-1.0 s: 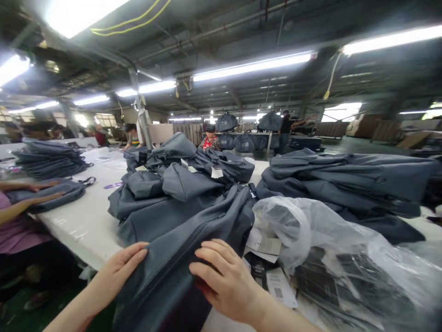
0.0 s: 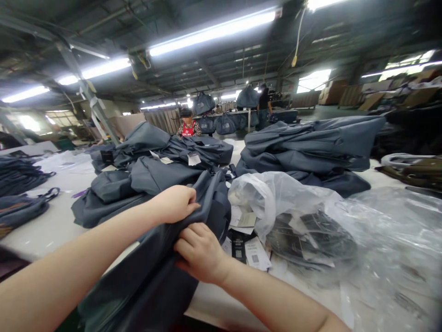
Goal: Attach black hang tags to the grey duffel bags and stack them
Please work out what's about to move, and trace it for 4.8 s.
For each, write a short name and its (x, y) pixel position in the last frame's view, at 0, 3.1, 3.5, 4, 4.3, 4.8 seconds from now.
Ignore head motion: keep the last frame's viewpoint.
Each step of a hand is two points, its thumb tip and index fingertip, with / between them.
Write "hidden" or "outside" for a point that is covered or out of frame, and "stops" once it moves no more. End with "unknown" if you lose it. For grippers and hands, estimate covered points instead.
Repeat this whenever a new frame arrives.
grey duffel bag: (166, 258) hidden (177, 238) (183, 230) stops
folded dark shoulder strap: hidden hidden hidden (108, 311) (96, 323) (92, 330)
right hand: (173, 265)/(178, 250) (208, 146)/(209, 155) (80, 260)/(45, 275) (153, 269)/(151, 279) (90, 330)/(77, 317) (96, 329)/(78, 331)

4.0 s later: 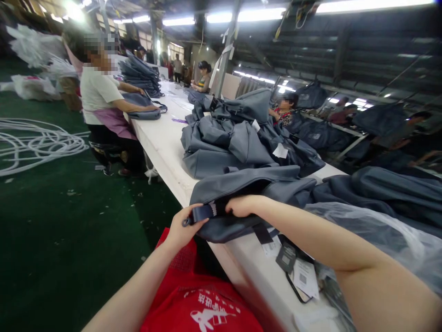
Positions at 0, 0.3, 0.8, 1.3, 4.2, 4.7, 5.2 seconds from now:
grey duffel bag: (245, 201) (250, 203) (249, 201) (248, 203) (290, 210) stops
folded dark shoulder strap: (203, 213) (204, 215) (201, 217) (194, 218) hidden hidden hidden
left hand: (205, 219)/(202, 207) (209, 220)/(205, 216) (196, 232)/(199, 224) (188, 219)/(188, 213) unknown
right hand: (238, 214)/(229, 217) (209, 218)/(200, 204) (209, 220)/(197, 211) (197, 223)/(199, 224) outside outside outside/(328, 326)

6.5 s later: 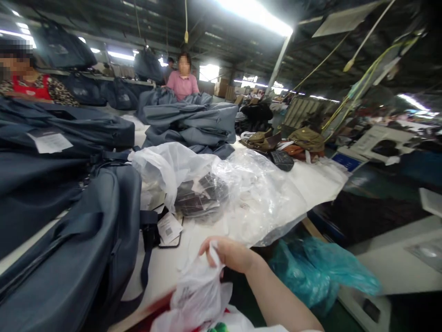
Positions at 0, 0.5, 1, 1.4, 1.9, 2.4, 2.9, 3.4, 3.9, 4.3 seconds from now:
grey duffel bag: (79, 244) (79, 244) (5, 328) outside outside outside outside outside outside outside
crumpled white plastic bag: (200, 293) (180, 307) (126, 315) outside hidden hidden hidden hidden hidden hidden
right hand: (211, 248)/(200, 252) (188, 300)/(187, 301) (148, 317)/(137, 312) outside unknown

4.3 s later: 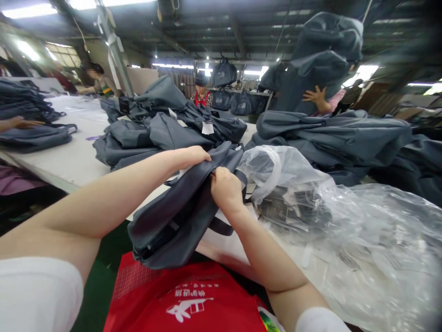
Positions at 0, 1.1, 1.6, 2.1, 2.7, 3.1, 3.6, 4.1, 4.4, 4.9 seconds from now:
grey duffel bag: (185, 207) (181, 191) (159, 194) (158, 190) stops
crumpled white plastic bag: hidden hidden hidden hidden (164, 220) (200, 218) (204, 222) hidden hidden hidden
black and white hang tag set: (245, 214) (245, 214) (245, 214) (237, 209) (237, 203) (225, 201) (218, 209) (215, 223) (216, 232) (217, 230)
right hand: (215, 174)/(214, 176) (138, 259)/(143, 258) (170, 239)/(174, 206) (235, 200)/(232, 196) (237, 177)/(236, 179) (237, 167)/(237, 171) (232, 201)/(233, 190) (228, 226)/(227, 222) (232, 233)/(225, 226) (221, 232)/(217, 219)

